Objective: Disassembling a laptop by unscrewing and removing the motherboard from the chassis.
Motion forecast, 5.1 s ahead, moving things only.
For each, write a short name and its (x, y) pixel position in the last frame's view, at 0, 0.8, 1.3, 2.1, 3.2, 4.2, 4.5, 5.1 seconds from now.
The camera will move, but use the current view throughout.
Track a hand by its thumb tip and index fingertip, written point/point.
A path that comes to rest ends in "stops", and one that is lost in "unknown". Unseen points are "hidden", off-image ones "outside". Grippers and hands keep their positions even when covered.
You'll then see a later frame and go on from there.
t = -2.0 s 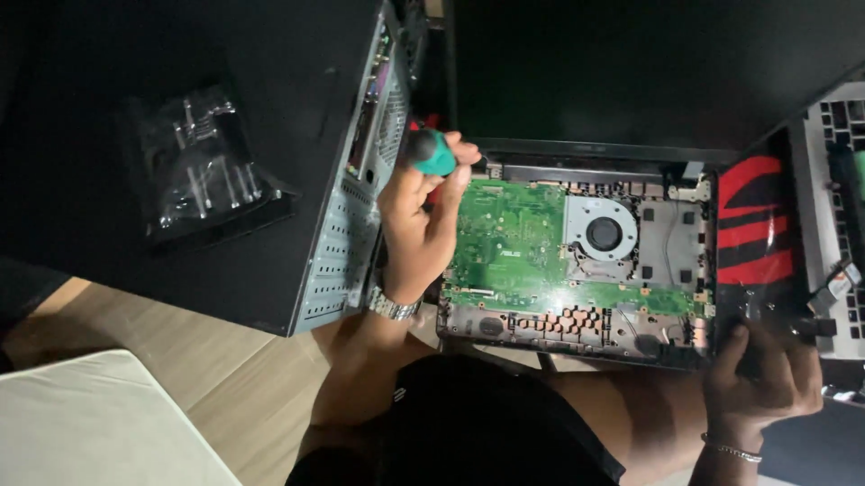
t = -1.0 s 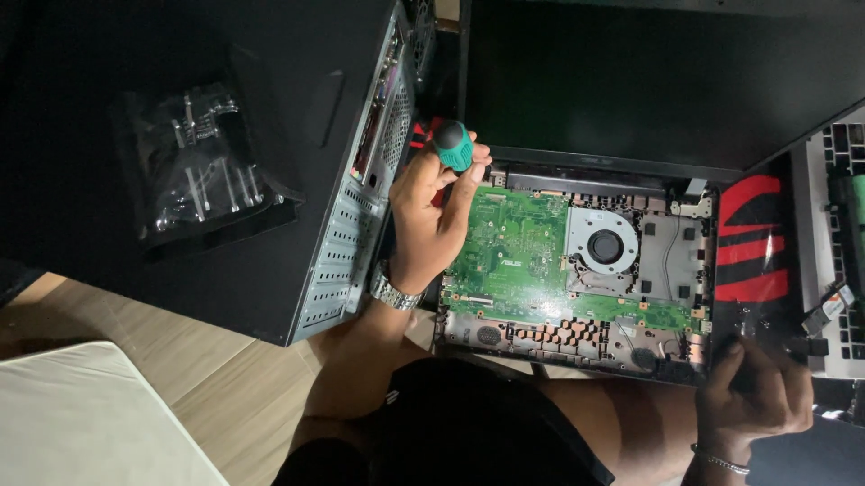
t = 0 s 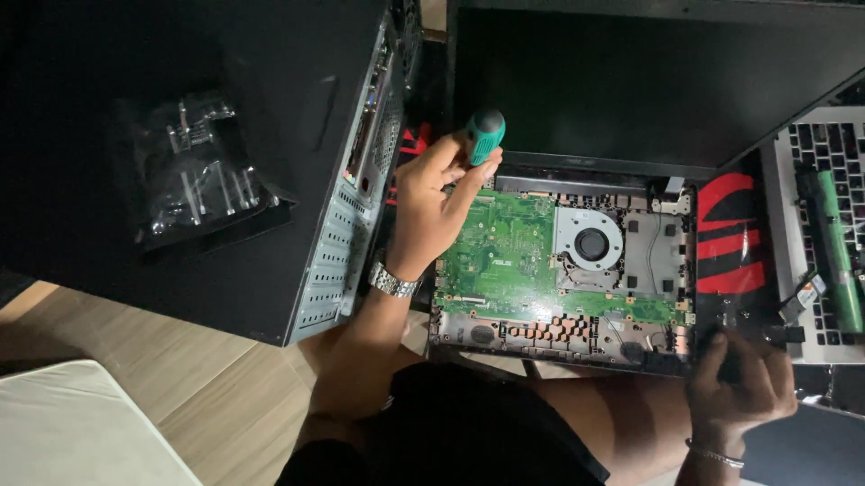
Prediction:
green-handled screwdriver: (484, 139) (469, 131) (474, 135) (476, 134) (465, 131) (474, 123) (477, 120) (461, 137)
left hand: (490, 165)/(490, 148) (489, 170)/(476, 163) (481, 165)/(472, 170) (484, 162)/(470, 169) (488, 161)/(471, 167) (482, 162)/(470, 145) (483, 164)/(471, 142) (482, 165)/(463, 143)
right hand: (735, 335)/(731, 337) (440, 149)/(472, 99) (459, 142)/(463, 89) (457, 144)/(456, 106) (449, 150)/(448, 96) (469, 136)/(456, 98) (464, 136)/(465, 93) (513, 161)/(518, 121)

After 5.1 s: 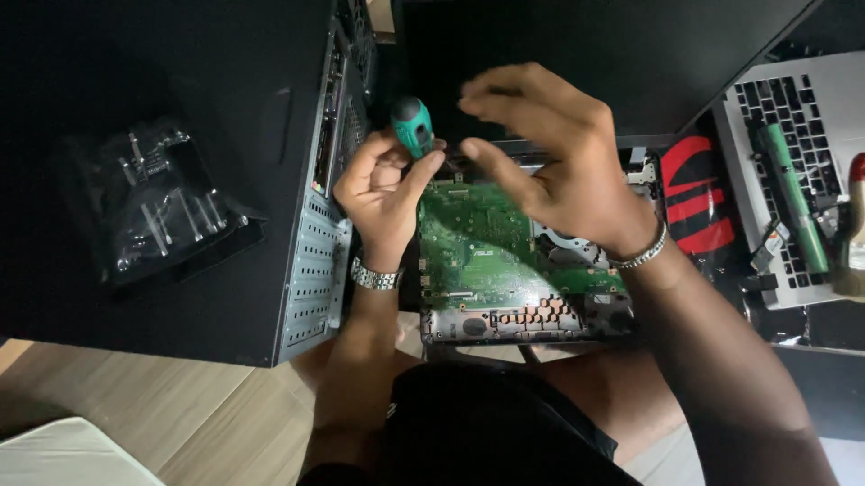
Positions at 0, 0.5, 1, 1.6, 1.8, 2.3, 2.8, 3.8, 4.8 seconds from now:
green-handled screwdriver: (415, 131) (398, 197) (413, 210) (411, 244) (431, 251) (444, 266) (511, 310) (574, 403) (593, 392)
left hand: (439, 156)/(418, 137) (443, 222)/(407, 181) (440, 246)/(419, 196) (437, 262)/(422, 244) (456, 269)/(440, 251) (459, 297)/(443, 266) (509, 331)/(496, 314) (552, 412)/(555, 379) (529, 390)/(528, 365)
right hand: (463, 146)/(462, 106) (490, 255)/(483, 237) (515, 287)/(510, 281) (720, 290)/(720, 279) (713, 283)/(722, 269) (718, 292)/(715, 291) (704, 293)/(703, 284) (572, 406)/(563, 372) (579, 405)/(585, 369)

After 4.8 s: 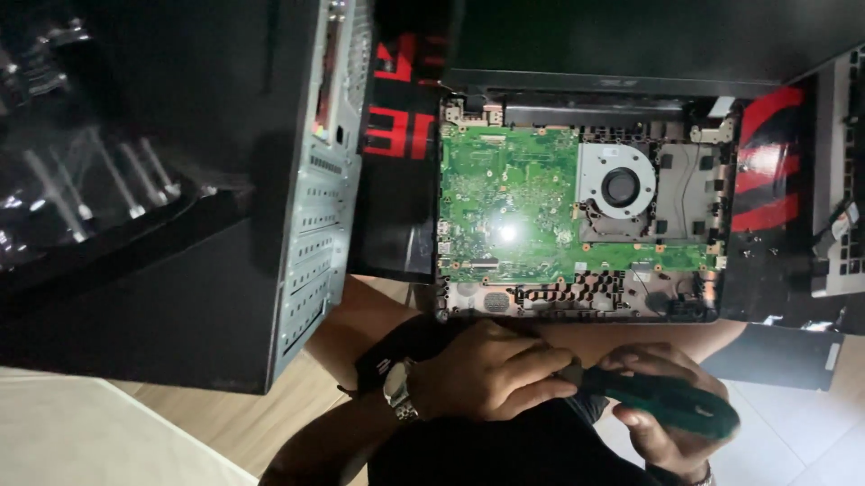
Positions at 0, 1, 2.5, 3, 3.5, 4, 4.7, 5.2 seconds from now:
green-handled screwdriver: (642, 396) (816, 194) (741, 99) (682, 151) (712, 98) (694, 70) (708, 50) (730, 47)
left hand: (572, 390)/(570, 361) (567, 287)/(549, 205) stops
right hand: (621, 404)/(625, 360) (821, 214)/outside (687, 132)/(853, 52) (643, 161)/(755, 125) (659, 145)/(781, 33) (685, 92)/(741, 5) (716, 59)/outside (725, 60)/outside

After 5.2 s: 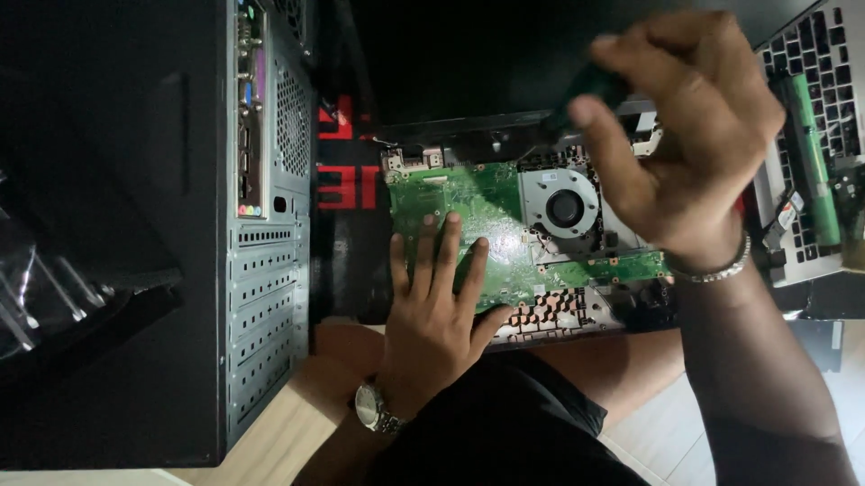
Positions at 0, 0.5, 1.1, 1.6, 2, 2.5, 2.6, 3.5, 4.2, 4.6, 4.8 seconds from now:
green-handled screwdriver: (581, 100) (595, 87) (588, 87) (588, 99) (592, 89) (593, 90) (591, 93) (592, 132) (603, 121) (609, 110) (590, 122)
left hand: (520, 308)/(486, 238) (519, 308)/(488, 237) (519, 309)/(487, 237) (519, 309)/(487, 238) (520, 308)/(487, 238) (517, 311)/(488, 239) (516, 312)/(488, 240) (605, 143)/(584, 125) (598, 143)/(583, 130) (586, 147)/(581, 124) (582, 157)/(579, 143)
right hand: (576, 113)/(605, 48) (591, 96)/(619, 17) (583, 101)/(604, 36) (570, 113)/(601, 47) (607, 103)/(615, 33) (612, 103)/(619, 46) (607, 106)/(615, 50) (604, 145)/(618, 79) (621, 135)/(619, 72) (611, 129)/(632, 60) (590, 152)/(626, 64)

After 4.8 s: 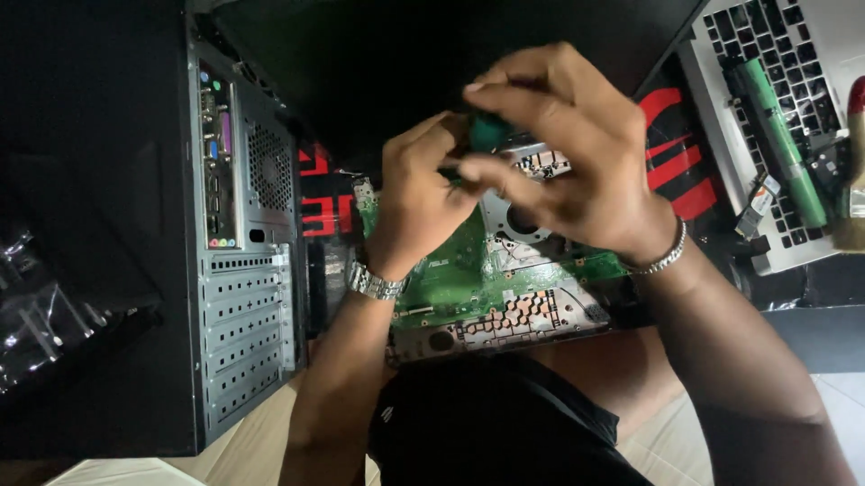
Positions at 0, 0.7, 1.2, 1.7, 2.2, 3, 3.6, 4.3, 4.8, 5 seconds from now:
green-handled screwdriver: (485, 135) (462, 127) (417, 202) (409, 209) (421, 209) (430, 223) (444, 235) (507, 290) (492, 298) (493, 308)
left hand: (507, 164)/(498, 153) (482, 160)/(467, 147) (435, 223)/(428, 201) (431, 230)/(423, 207) (437, 231)/(431, 207) (444, 243)/(437, 219) (452, 247)/(445, 224) (476, 280)/(485, 260) (466, 286)/(471, 263) (466, 291)/(470, 268)
right hand: (463, 162)/(475, 87) (523, 176)/(524, 163) (473, 179)/(479, 182) (477, 176)/(484, 179) (482, 175)/(487, 179) (475, 174)/(478, 178) (473, 172)/(476, 177) (480, 169)/(482, 173) (479, 175)/(475, 180) (468, 182)/(471, 185)

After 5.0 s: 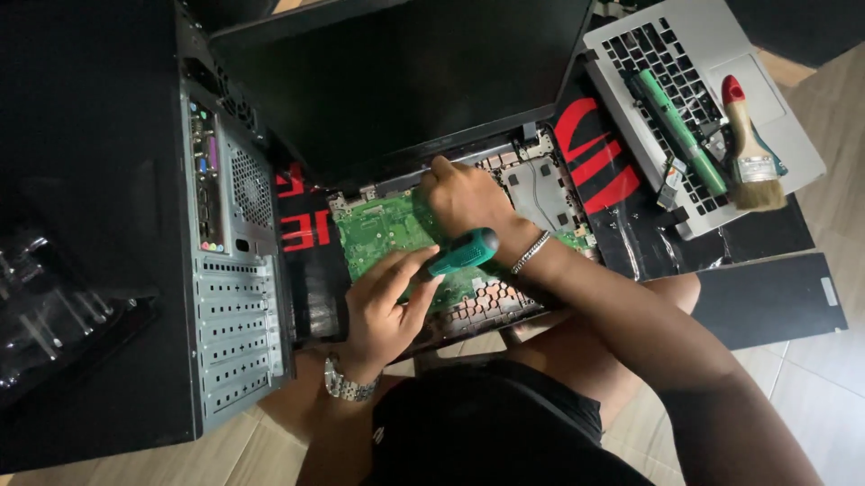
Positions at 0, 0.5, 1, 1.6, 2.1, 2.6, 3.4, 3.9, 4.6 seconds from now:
green-handled screwdriver: (457, 257) (461, 272) (535, 327) (727, 218) (705, 203) (707, 212) (714, 209) stops
left hand: (438, 270)/(439, 247) (447, 286)/(445, 267) (496, 323)/(506, 302) (519, 310)/(512, 294) (442, 309)/(431, 292) (448, 315)/(428, 286) (421, 322)/(395, 271) (422, 319)/(387, 269) (379, 287)/(381, 255)
right hand: (432, 190)/(435, 192) (584, 196)/(591, 185) (619, 264)/(618, 278) (706, 224)/(725, 206) (696, 208)/(713, 193) (686, 227)/(700, 214) (538, 263)/(517, 242) (549, 290)/(525, 235) (579, 295)/(558, 279)

